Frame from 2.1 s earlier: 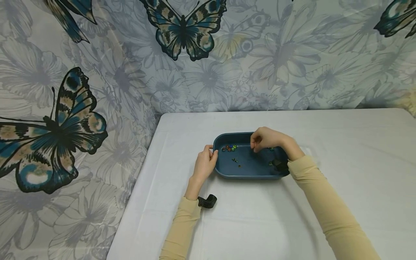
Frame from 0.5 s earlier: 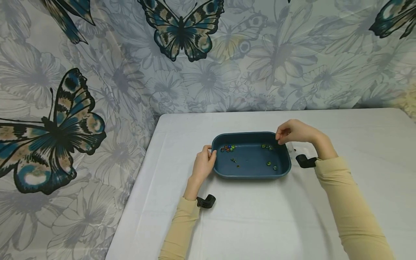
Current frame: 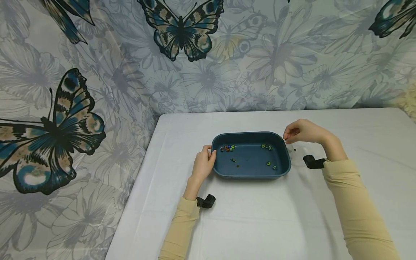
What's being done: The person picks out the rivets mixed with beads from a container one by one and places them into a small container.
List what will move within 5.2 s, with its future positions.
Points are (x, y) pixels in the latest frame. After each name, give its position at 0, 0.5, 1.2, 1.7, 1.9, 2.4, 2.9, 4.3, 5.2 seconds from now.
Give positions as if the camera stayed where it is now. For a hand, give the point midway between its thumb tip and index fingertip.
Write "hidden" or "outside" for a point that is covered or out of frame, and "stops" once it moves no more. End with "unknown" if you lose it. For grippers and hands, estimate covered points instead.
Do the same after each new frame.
small metal rivet: (285, 142) (291, 143) (297, 143) (299, 143) (300, 153) stops
right hand: (292, 142) (299, 143) (304, 143) (306, 143) (305, 142) (300, 140) (289, 139) (259, 144) (247, 150)

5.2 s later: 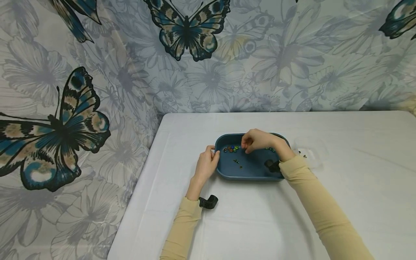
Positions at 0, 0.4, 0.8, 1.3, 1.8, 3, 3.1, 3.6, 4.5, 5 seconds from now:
small metal rivet: (235, 160) (235, 160) (235, 160) hidden hidden (234, 160) (234, 160) (237, 157) (247, 151) (255, 148)
right hand: (251, 151) (246, 154) (242, 157) (239, 160) (239, 162) (239, 161) (239, 160) (243, 156) (253, 150) (261, 147)

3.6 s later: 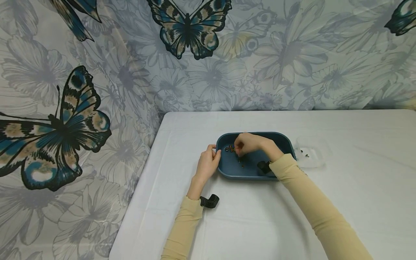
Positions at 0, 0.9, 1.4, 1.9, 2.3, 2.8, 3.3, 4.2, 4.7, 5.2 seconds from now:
small metal rivet: (239, 156) (249, 150) (256, 147) (266, 145) (272, 144) (279, 143) (291, 143) (301, 144) (305, 145) (307, 145)
right hand: (244, 155) (255, 150) (262, 146) (272, 144) (279, 144) (286, 142) (297, 143) (309, 143) (312, 144) (314, 144)

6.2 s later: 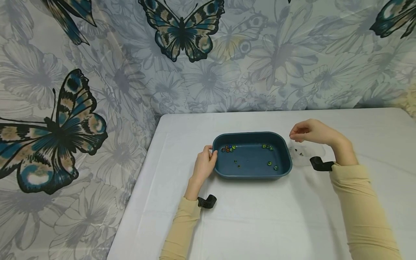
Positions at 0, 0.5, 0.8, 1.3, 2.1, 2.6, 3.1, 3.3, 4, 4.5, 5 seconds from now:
right hand: (298, 137) (284, 137) (277, 137) (264, 141) (250, 151) (245, 155) (242, 158) (242, 159) stops

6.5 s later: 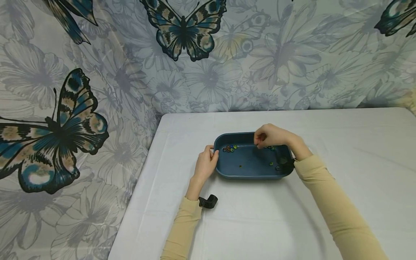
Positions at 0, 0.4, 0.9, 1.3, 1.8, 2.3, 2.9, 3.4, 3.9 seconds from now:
small metal rivet: (257, 147) (264, 145) (275, 142) (283, 141) (291, 141) (297, 143) (301, 143) (303, 145) (302, 153)
right hand: (263, 147) (271, 145) (282, 141) (290, 140) (298, 142) (304, 143) (307, 143) (310, 143) (306, 140)

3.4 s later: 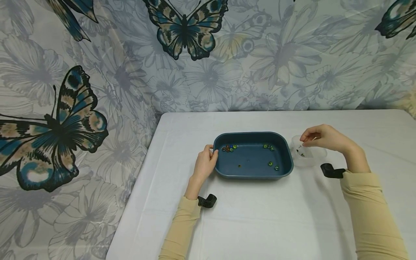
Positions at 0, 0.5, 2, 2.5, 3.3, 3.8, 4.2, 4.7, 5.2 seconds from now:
right hand: (309, 143) (305, 141) (267, 145) (259, 148) (253, 151) (250, 154) (248, 157) (246, 160) (245, 164)

